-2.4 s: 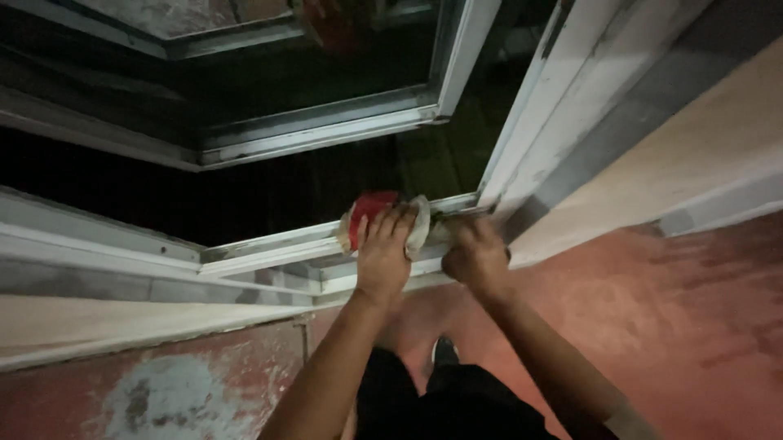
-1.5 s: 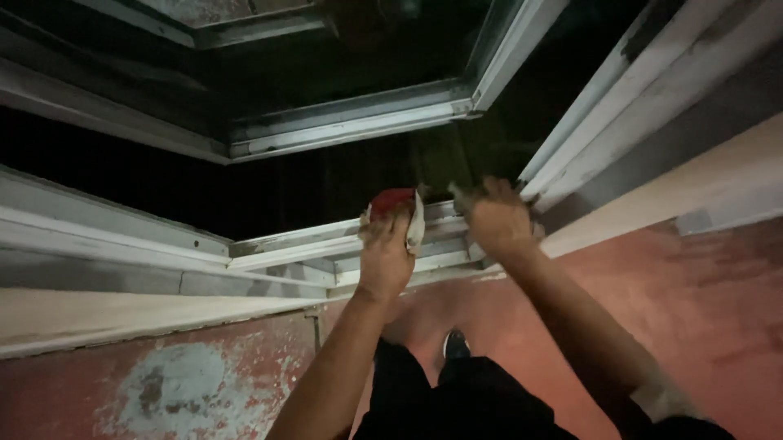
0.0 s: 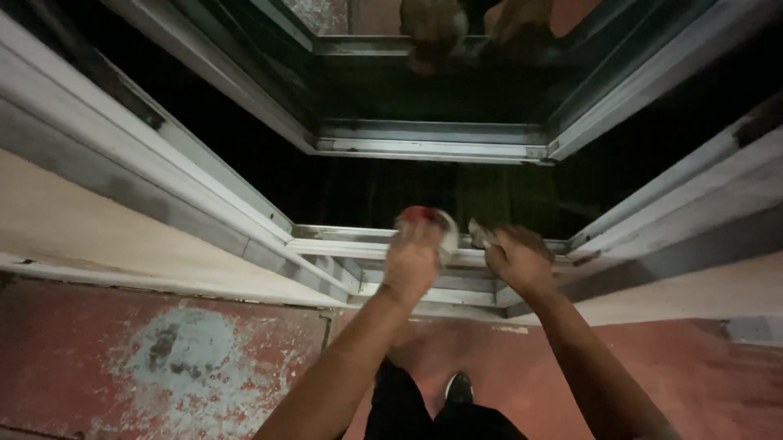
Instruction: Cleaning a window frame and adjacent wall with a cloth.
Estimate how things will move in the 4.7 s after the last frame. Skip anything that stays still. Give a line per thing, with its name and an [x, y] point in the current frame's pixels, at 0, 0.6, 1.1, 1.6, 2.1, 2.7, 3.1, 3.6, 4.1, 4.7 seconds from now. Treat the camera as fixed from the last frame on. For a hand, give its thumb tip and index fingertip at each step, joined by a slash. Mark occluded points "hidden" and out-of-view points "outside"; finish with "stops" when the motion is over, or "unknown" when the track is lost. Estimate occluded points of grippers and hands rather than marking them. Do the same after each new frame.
red, blue and beige patchwork cloth: [427, 231] [418, 235] [421, 234] [391, 236] [402, 235] [375, 239] [398, 248] [400, 242] [460, 247] [463, 249]
gray-brown rag: [504, 244] [509, 242] [509, 256] [476, 251] [490, 253] [471, 253] [461, 265] [473, 258] [543, 266] [586, 269]
left hand: [433, 250]/[437, 229] [440, 256]/[439, 233] [437, 268]/[437, 243] [402, 268]/[405, 241] [426, 267]/[432, 237] [393, 275]/[399, 242] [412, 274]/[414, 255] [415, 276]/[423, 248] [475, 287]/[488, 259] [478, 284]/[480, 258]
right hand: [490, 245]/[492, 238] [491, 246]/[493, 235] [490, 239]/[499, 230] [454, 255]/[457, 244] [474, 252]/[476, 251] [452, 263]/[448, 242] [440, 267]/[436, 257] [451, 260]/[450, 247] [520, 272]/[519, 246] [566, 277]/[554, 258]

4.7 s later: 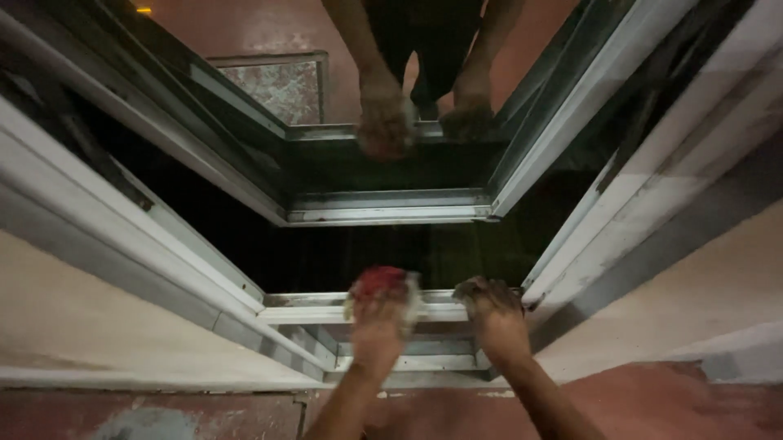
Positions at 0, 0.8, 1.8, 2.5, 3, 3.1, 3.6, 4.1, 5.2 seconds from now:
red, blue and beige patchwork cloth: [384, 295] [301, 295] [227, 291] [272, 300] [261, 307] [257, 308] [204, 317] [231, 318] [282, 228]
gray-brown rag: [488, 297] [357, 296] [300, 298] [307, 297] [346, 306] [346, 313] [299, 316] [288, 322] [357, 250]
left hand: [402, 325]/[401, 301] [302, 330]/[311, 294] [245, 317]/[242, 281] [287, 321]/[289, 294] [274, 326]/[279, 313] [269, 324]/[274, 311] [230, 339]/[232, 313] [253, 354]/[254, 317] [289, 261]/[293, 226]
right hand: [472, 306]/[460, 291] [348, 312]/[344, 294] [293, 301]/[300, 289] [288, 305]/[290, 292] [336, 309]/[337, 301] [326, 322]/[332, 312] [292, 335]/[301, 323] [268, 338]/[269, 322] [349, 261]/[345, 237]

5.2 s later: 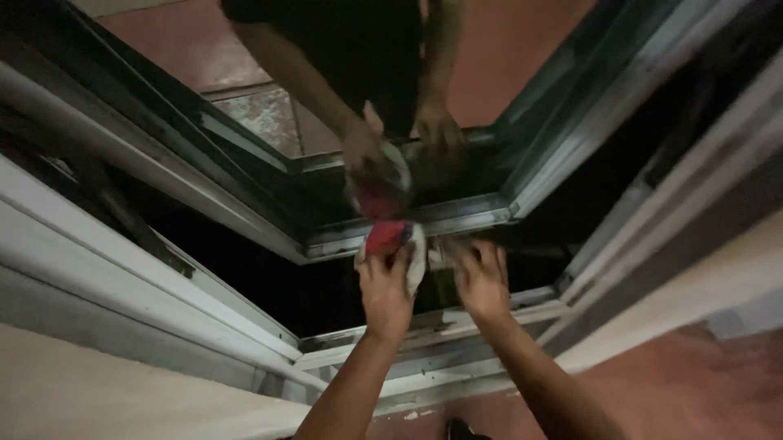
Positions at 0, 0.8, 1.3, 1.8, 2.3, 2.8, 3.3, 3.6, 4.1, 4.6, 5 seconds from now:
red, blue and beige patchwork cloth: [393, 248] [386, 228] [368, 293] [405, 291] [675, 136] outside outside outside outside outside outside
gray-brown rag: [467, 253] [449, 223] [455, 284] [514, 309] outside outside outside outside outside outside outside
left hand: [404, 280]/[408, 243] [399, 241]/[404, 215] [368, 323]/[383, 297] [401, 317]/[397, 279] [666, 198]/[694, 154] outside outside outside outside outside outside
right hand: [460, 266]/[452, 243] [441, 226]/[439, 217] [447, 302]/[440, 288] [532, 299]/[539, 294] [687, 166]/[725, 143] outside outside outside [780, 191]/outside [763, 199]/[777, 175] outside

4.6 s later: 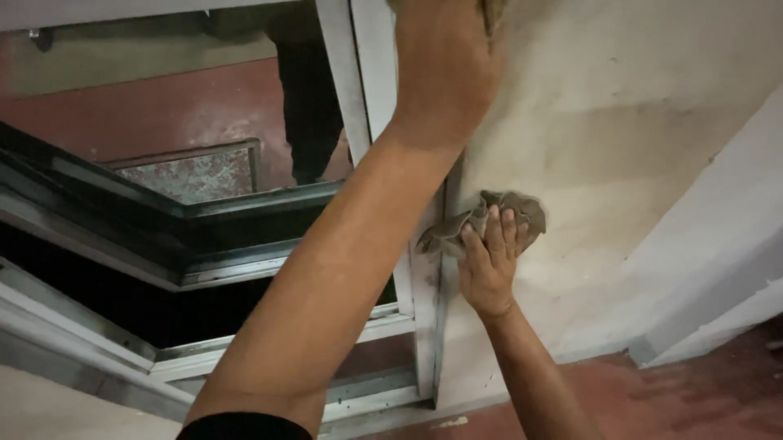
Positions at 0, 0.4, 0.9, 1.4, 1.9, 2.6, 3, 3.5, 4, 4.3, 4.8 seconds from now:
red, blue and beige patchwork cloth: [471, 10] [420, 24] [372, 14] [341, 5] [352, 14] [608, 39] [622, 105] outside outside outside hidden
gray-brown rag: [495, 224] [548, 125] [584, 95] [590, 134] [614, 151] outside [779, 46] outside outside outside outside
left hand: [494, 21]/outside [455, 75]/[443, 14] [428, 94]/[407, 7] [408, 82]/outside [382, 78]/[359, 11] [645, 117]/[654, 53] [644, 158]/[674, 119] outside outside outside unknown
right hand: [471, 246]/[466, 225] [499, 149]/[530, 103] [503, 142]/[555, 98] [533, 157]/[591, 124] [582, 164]/[630, 135] [740, 75]/[780, 2] [734, 95]/[761, 41] outside outside outside outside

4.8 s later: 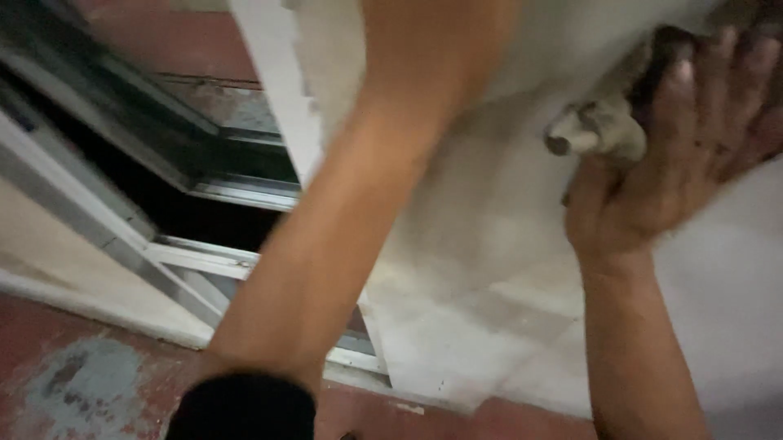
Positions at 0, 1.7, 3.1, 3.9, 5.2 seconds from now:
red, blue and beige patchwork cloth: hidden [294, 163] [332, 225] hidden [317, 82]
gray-brown rag: [667, 98] [390, 161] [472, 106] [516, 112] [463, 138]
right hand: [624, 139]/[679, 67] [381, 180]/[371, 150] [457, 116]/[447, 82] [501, 137]/[502, 99] [454, 155]/[445, 124]

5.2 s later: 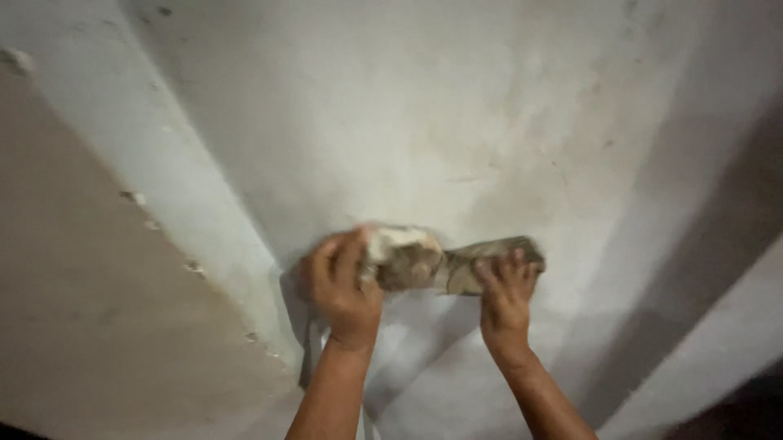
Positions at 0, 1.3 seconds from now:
red, blue and beige patchwork cloth: [385, 260] outside
gray-brown rag: [493, 265] [515, 414]
left hand: [370, 259]/[378, 235] outside
right hand: [487, 279]/[478, 260] [545, 431]/[525, 403]

